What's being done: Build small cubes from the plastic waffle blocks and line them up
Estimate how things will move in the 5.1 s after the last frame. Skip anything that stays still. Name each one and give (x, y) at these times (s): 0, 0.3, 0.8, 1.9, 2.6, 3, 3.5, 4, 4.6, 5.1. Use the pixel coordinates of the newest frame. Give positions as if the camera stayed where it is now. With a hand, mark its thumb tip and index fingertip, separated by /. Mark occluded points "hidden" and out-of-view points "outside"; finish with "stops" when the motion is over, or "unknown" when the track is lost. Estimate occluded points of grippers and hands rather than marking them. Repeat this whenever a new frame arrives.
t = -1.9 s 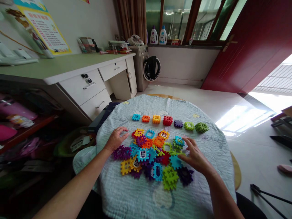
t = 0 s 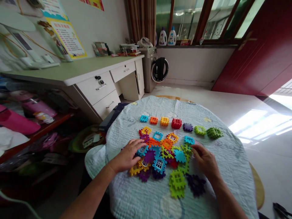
light blue frame tile: (157, 136) (157, 136) (157, 136) (158, 135) (157, 134) (142, 146) (142, 147) (143, 147) (143, 147) (144, 118)
light blue window tile: (142, 150) (142, 150) (145, 146) (142, 148) (142, 148) (142, 148) (142, 149) (143, 149) (143, 149) (144, 120)
left hand: (137, 157)/(147, 145) (137, 156)/(147, 145) (145, 153)/(149, 139) (158, 141)/(160, 136) (157, 140)/(158, 132) (143, 154)/(144, 142) (143, 155)/(144, 142) (144, 155)/(145, 142) (143, 154)/(145, 143) (142, 124)/(144, 117)

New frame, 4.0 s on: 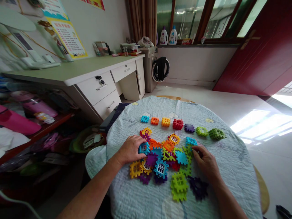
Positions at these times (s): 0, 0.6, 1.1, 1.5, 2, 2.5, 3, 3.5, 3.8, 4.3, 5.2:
light blue frame tile: (144, 148) (144, 149) (145, 119) stops
light blue window tile: (144, 150) (144, 151) (145, 120) (146, 119) (147, 119) (146, 119) (145, 119) (145, 119) (145, 119) (145, 119) hidden
light blue frame tile: (191, 142) (191, 142) (191, 142) (191, 142) (191, 142) (191, 142) (191, 142) (191, 142) (191, 142) (191, 142) (202, 145)
left hand: (145, 156)/(146, 143) (144, 156)/(146, 144) (143, 124)/(145, 118) (143, 122)/(147, 117) (144, 123)/(149, 117) (143, 123)/(148, 117) (143, 125)/(147, 111) (137, 142)/(139, 137) (144, 134)/(145, 130) (139, 135)/(140, 132) (137, 135)/(137, 135)
right hand: (193, 150)/(191, 149) (193, 151)/(191, 149) (193, 151)/(191, 149) (192, 150)/(191, 149) (192, 150)/(191, 149) (192, 150)/(191, 150) (193, 151)/(191, 150) (201, 149)/(199, 146) (198, 149)/(196, 146) (199, 150)/(196, 146) (202, 151)/(202, 150)

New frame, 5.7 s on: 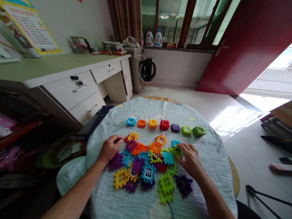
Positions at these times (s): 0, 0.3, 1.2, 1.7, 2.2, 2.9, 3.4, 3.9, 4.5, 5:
light blue frame tile: (176, 144) (176, 144) (178, 145) (177, 144) (176, 144) (130, 119) stops
green window tile: (178, 152) (182, 158) (183, 164) stops
left hand: (122, 140)/(123, 140) (123, 140)/(124, 139) (121, 135)/(121, 138) (121, 135)/(122, 133) (121, 132)/(122, 133) (122, 133)/(124, 126) (123, 134)/(124, 126) (122, 133)/(124, 124) (123, 133)/(125, 125) (123, 133)/(124, 127)
right hand: (178, 156)/(176, 146) (180, 162)/(178, 152) (179, 149)/(176, 140) (180, 150)/(174, 140) (177, 148)/(174, 141) (129, 123)/(130, 117) (129, 124)/(130, 117) (146, 125)/(146, 117) (177, 155)/(175, 149) (168, 164)/(165, 154)

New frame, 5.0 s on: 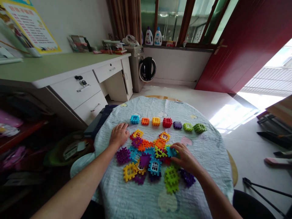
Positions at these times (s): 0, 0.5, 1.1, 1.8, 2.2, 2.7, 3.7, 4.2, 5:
solid light blue tile: (171, 151) (172, 150) (157, 149) stops
green window tile: (185, 158) (185, 158) (185, 158) (182, 151) (184, 152) (185, 146) (187, 151) (191, 149) (190, 150)
green lattice tile: (176, 162) (176, 162) (176, 162) (176, 162) (176, 162) (176, 162) (186, 152) (191, 151) (189, 151)
right hand: (172, 158)/(169, 150) (172, 156)/(167, 144) (161, 153)/(159, 144) (181, 153)/(180, 148) (186, 158)/(181, 148) (183, 150)/(180, 141) (187, 156)/(182, 147) (192, 156)/(190, 143) (190, 155)/(187, 146)

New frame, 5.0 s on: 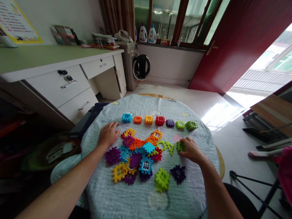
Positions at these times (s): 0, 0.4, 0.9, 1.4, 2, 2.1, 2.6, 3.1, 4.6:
green window tile: (181, 147) (186, 135) (192, 124) stops
green lattice tile: (181, 148) (186, 137) (192, 126) (190, 126) hidden hidden hidden hidden hidden
yellow window tile: (157, 135) (157, 135) (157, 135) (157, 135) (157, 135) (157, 135) (157, 135) (157, 135) (166, 137)
right hand: (182, 152)/(179, 143) (186, 139)/(184, 130) (196, 128)/(192, 120) (195, 129)/(190, 120) (186, 130)/(186, 118) (182, 133)/(182, 122) (177, 138)/(175, 130) (174, 141)/(170, 136) (166, 138)/(163, 137)

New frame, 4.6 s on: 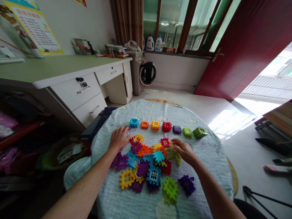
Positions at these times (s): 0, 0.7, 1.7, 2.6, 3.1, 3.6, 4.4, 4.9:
yellow window tile: (173, 144) (174, 145) (174, 145) (174, 145) (175, 144) (175, 145) (175, 145) (162, 126)
yellow lattice tile: (138, 138) (138, 138) (137, 138) (177, 147) (176, 143) (175, 144) (176, 144) (162, 125)
right hand: (174, 145)/(170, 143) (178, 141)/(177, 142) (142, 138)/(141, 135) (175, 148)/(174, 145) (175, 147)/(175, 139) (173, 148)/(174, 140) (174, 147)/(175, 138) (162, 130)/(160, 121)

